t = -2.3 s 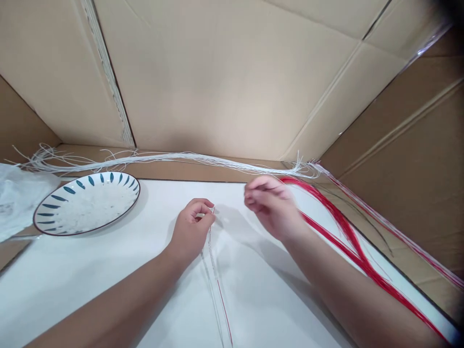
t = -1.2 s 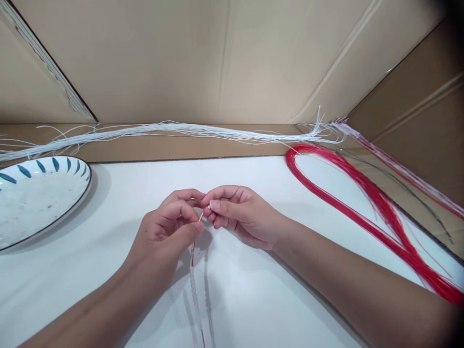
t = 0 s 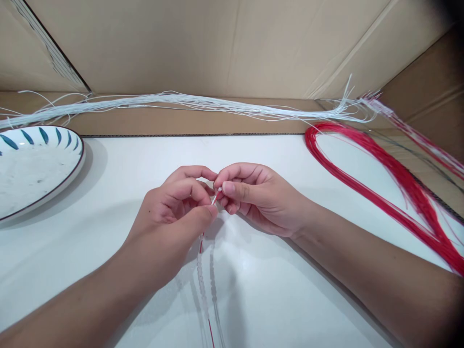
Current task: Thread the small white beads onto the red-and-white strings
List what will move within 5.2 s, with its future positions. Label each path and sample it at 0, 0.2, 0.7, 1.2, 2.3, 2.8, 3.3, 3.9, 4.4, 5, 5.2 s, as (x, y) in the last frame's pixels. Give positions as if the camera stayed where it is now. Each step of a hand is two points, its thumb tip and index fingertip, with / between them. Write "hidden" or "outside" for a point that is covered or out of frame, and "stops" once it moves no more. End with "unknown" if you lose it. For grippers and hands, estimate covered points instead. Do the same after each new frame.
right hand: (219, 186)/(220, 188) (219, 187)/(220, 187) (218, 189)/(222, 189) (217, 185)/(222, 190) (218, 189)/(223, 190) (218, 189)/(224, 189) (218, 189)/(224, 191) (218, 189)/(223, 192) (217, 189)/(223, 192) (212, 193)/(219, 192) (213, 194)/(220, 193)

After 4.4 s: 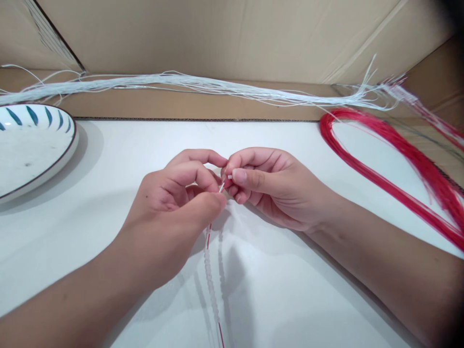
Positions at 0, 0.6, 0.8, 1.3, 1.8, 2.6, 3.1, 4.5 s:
red-and-white beaded string: (207, 249) (209, 246) (212, 245) (218, 244) (217, 244) (213, 246) (209, 249) (218, 244)
small white bead: (230, 177) (223, 177) (224, 178) (224, 188) (217, 221) (215, 223) (212, 227) hidden
left hand: (229, 194)/(218, 210) (226, 188)/(216, 211) (226, 189)/(221, 210) (229, 190)/(225, 207) (228, 187)/(224, 204) (226, 188)/(226, 208) (226, 190)/(223, 212) (235, 186)/(234, 205)
right hand: (227, 173)/(234, 178) (221, 178)/(228, 178) (222, 179)/(229, 179) (226, 182)/(232, 171) (229, 174)/(234, 173) (225, 178)/(231, 176) (222, 183)/(232, 179) (226, 176)/(228, 154)

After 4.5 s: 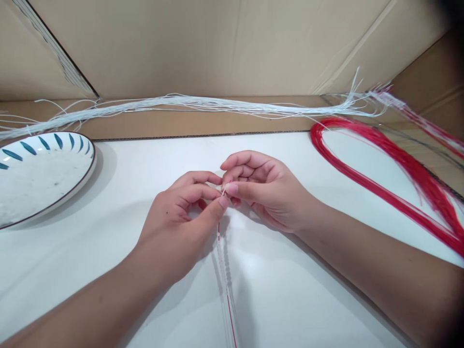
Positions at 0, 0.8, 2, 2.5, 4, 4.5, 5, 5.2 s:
red-and-white beaded string: (219, 247) (227, 248) (227, 253) (230, 252) (225, 250) (215, 255) (244, 274) (253, 273)
left hand: (232, 196)/(232, 214) (234, 197)/(237, 214) (235, 194)/(233, 208) (238, 195)/(240, 210) (223, 192)/(228, 212) (216, 198)/(219, 217) (233, 200)/(231, 227) (236, 200)/(231, 230)
right hand: (224, 189)/(225, 170) (227, 187)/(229, 186) (223, 195)/(229, 193) (224, 192)/(231, 192) (225, 181)/(219, 169) (226, 192)/(218, 198) (241, 194)/(233, 206) (241, 197)/(234, 206)

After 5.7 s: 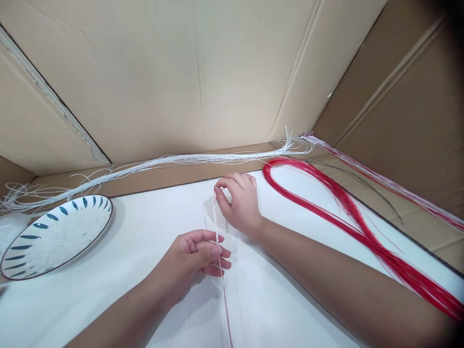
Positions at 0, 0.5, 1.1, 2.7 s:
red-and-white beaded string: (220, 259) (208, 253) (201, 251) (211, 257)
left hand: (225, 246)/(223, 243) (212, 230)/(212, 227) (203, 227)/(179, 199) (212, 218)/(218, 225)
right hand: (220, 186)/(217, 189) (216, 190)/(216, 192) (192, 224)/(202, 232) (203, 210)/(196, 194)

